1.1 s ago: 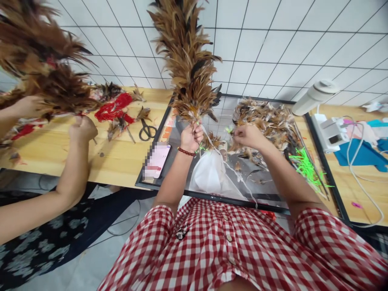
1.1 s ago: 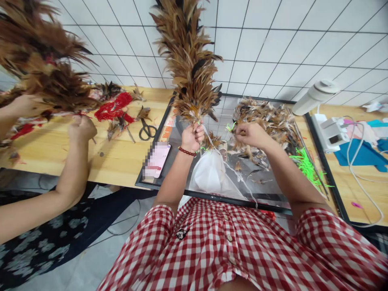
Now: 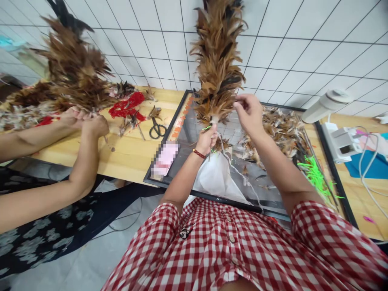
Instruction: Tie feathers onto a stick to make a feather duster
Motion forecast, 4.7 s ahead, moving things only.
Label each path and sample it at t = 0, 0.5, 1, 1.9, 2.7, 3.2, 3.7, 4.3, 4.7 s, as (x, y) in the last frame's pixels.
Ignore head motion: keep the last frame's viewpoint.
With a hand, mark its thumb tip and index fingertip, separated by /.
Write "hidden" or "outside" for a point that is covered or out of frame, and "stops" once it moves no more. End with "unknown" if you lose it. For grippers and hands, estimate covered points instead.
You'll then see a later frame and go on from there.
brown feather duster: (217, 61) (219, 59) (236, 65) (246, 133) (174, 42) (236, 49) (243, 59) (240, 57) hidden
white string: (233, 166) (250, 159) (247, 163) (281, 132) (239, 170) (239, 161) (241, 165) (241, 166) (256, 158)
small green-tied feather bundle: hidden hidden hidden hidden hidden (248, 132) (231, 119) (232, 116) hidden
left hand: (219, 121)/(216, 132) (223, 126)/(214, 134) (220, 133)/(219, 133) (178, 133)/(181, 127) (178, 108)/(184, 113) (227, 117)/(227, 125) (230, 123)/(225, 132) (233, 121)/(225, 133) unknown
right hand: (226, 109)/(227, 105) (226, 126)/(229, 132) (222, 129)/(221, 131) (264, 104)/(269, 106) (282, 181)/(283, 187) (249, 139)/(245, 139) (234, 127)/(228, 129) (237, 117)/(238, 114) (235, 134)/(234, 139)

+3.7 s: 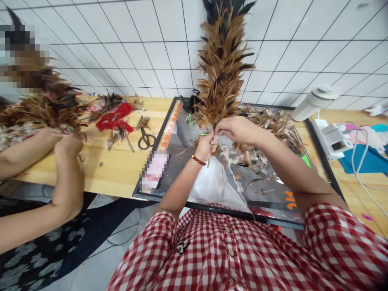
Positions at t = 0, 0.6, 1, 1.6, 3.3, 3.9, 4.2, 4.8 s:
brown feather duster: (221, 65) (217, 64) hidden hidden (139, 55) (196, 63) (201, 62) (199, 67)
white string: (232, 171) (232, 173) (246, 164) (234, 167) (222, 177) (230, 173) (230, 174) (230, 176)
small green-tied feather bundle: hidden hidden hidden hidden hidden (236, 116) (218, 118) (215, 124)
right hand: (221, 133)/(215, 135) (223, 123)/(224, 119) (222, 140)/(223, 145) (206, 134)/(206, 135) unknown

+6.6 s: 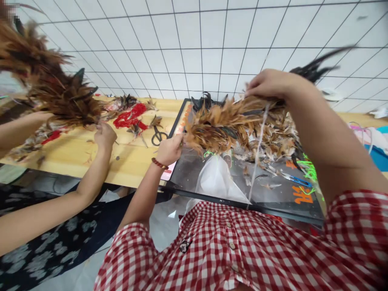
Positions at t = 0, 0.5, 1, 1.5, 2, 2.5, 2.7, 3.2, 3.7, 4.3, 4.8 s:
brown feather duster: (242, 117) (195, 60) (171, 68) (188, 70) (197, 78) (204, 77) (201, 76) (204, 75) (257, 74) (234, 88) (235, 61)
white string: (263, 129) (265, 139) (246, 164) (223, 164) (228, 168) (227, 167) (227, 167) (245, 162) (232, 152) (284, 145) (238, 156)
small green-tied feather bundle: (218, 147) (218, 147) (218, 147) (215, 145) (215, 131) (209, 124) (210, 121) hidden hidden hidden hidden
left hand: (181, 144)/(184, 135) (181, 131)/(175, 138) (179, 118)/(183, 123) (193, 117)/(198, 122) (203, 127)/(204, 132) (212, 127)/(207, 135) (213, 127)/(206, 135) (207, 134)/(205, 132) (207, 140)/(204, 127) (168, 144)/(162, 148) (212, 125)/(212, 124)
right hand: (244, 96)/(248, 96) (292, 140)/(297, 143) (287, 179)/(294, 181) (217, 152)/(214, 152) (225, 130)/(214, 133) (213, 127)/(207, 127) (208, 125)/(206, 119) (221, 137)/(224, 141) (195, 118)/(199, 117) (277, 112)/(285, 115) (218, 128)/(215, 123)

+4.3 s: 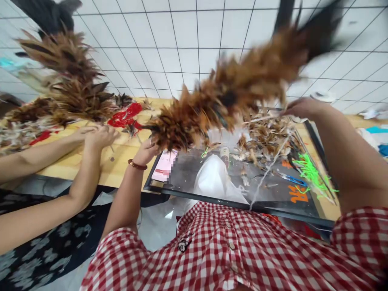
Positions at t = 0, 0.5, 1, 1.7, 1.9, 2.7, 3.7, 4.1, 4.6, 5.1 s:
brown feather duster: (233, 89) (235, 61) (236, 64) (212, 77) (212, 79) (209, 87) (221, 86) (257, 102) (239, 124) (188, 84)
white string: (282, 145) (237, 157) (238, 165) (243, 161) (231, 162) (228, 173) (243, 164) (231, 157) (252, 128) (266, 163)
small green-tied feather bundle: hidden hidden hidden (212, 147) (212, 147) (208, 138) hidden hidden hidden hidden
left hand: (166, 145)/(160, 149) (211, 126)/(210, 124) (218, 123)/(215, 126) (209, 127)/(210, 134) (205, 129)/(203, 136) (194, 130)/(206, 144) (208, 141)/(206, 144) (212, 145)/(209, 144) (184, 142)/(184, 133) (178, 130)/(167, 140)
right hand: (275, 113)/(283, 117) (218, 129)/(214, 124) (248, 132)/(250, 132) (243, 138)/(252, 146) (229, 162)/(237, 167) (219, 139)/(210, 141) (221, 138)/(221, 143) (205, 128)/(207, 128) (230, 105)/(234, 104) (266, 153)/(268, 150)

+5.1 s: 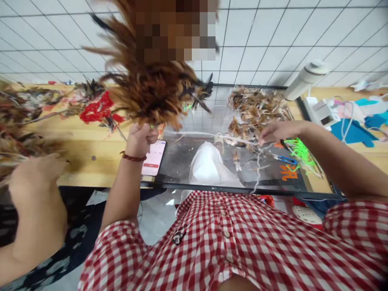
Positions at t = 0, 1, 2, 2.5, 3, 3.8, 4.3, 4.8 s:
brown feather duster: (161, 57) (206, 50) (158, 58) (178, 52) (188, 38) (239, 90) (177, 34) (190, 9)
white string: (258, 145) (232, 146) (211, 144) (219, 150) (223, 143) (224, 120) (225, 132) (227, 148)
small brown feather tuft: hidden hidden (235, 97) (197, 109) hidden hidden hidden hidden
left hand: (158, 118)/(147, 131) (202, 115)/(207, 120) (183, 112)/(190, 118) (185, 110)/(195, 121) (191, 112)/(189, 118) (184, 127)/(184, 115) (145, 126)/(135, 130) (191, 105)/(185, 115)
right hand: (257, 135)/(259, 132) (219, 121)/(223, 122) (238, 104)/(237, 103) (188, 119)/(196, 118) (203, 119)/(207, 123) (193, 94)/(199, 92) unknown

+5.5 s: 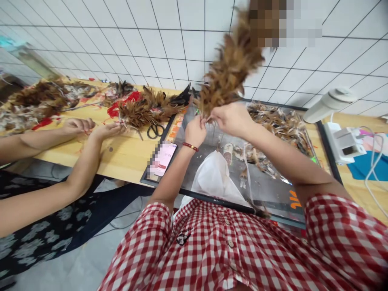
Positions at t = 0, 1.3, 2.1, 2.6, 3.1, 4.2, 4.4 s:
brown feather duster: (236, 58) (145, 75) (162, 66) (182, 53) (242, 30) (263, 21) (281, 47)
white string: (246, 154) (252, 144) (240, 162) (233, 152) (247, 162) (262, 165) (263, 162)
small brown feather tuft: hidden hidden hidden hidden (267, 120) (235, 109) hidden
left hand: (205, 120)/(205, 122) (140, 99)/(150, 108) (156, 104)/(172, 115) (188, 94)/(186, 114) (224, 99)/(223, 114) (232, 114)/(229, 118) (231, 125)/(230, 124)
right hand: (214, 119)/(215, 122) (272, 169)/(275, 175) (238, 169)/(230, 167) (221, 143)/(217, 138) (262, 134)/(263, 125) (249, 131)/(248, 140) (238, 121)/(235, 124)

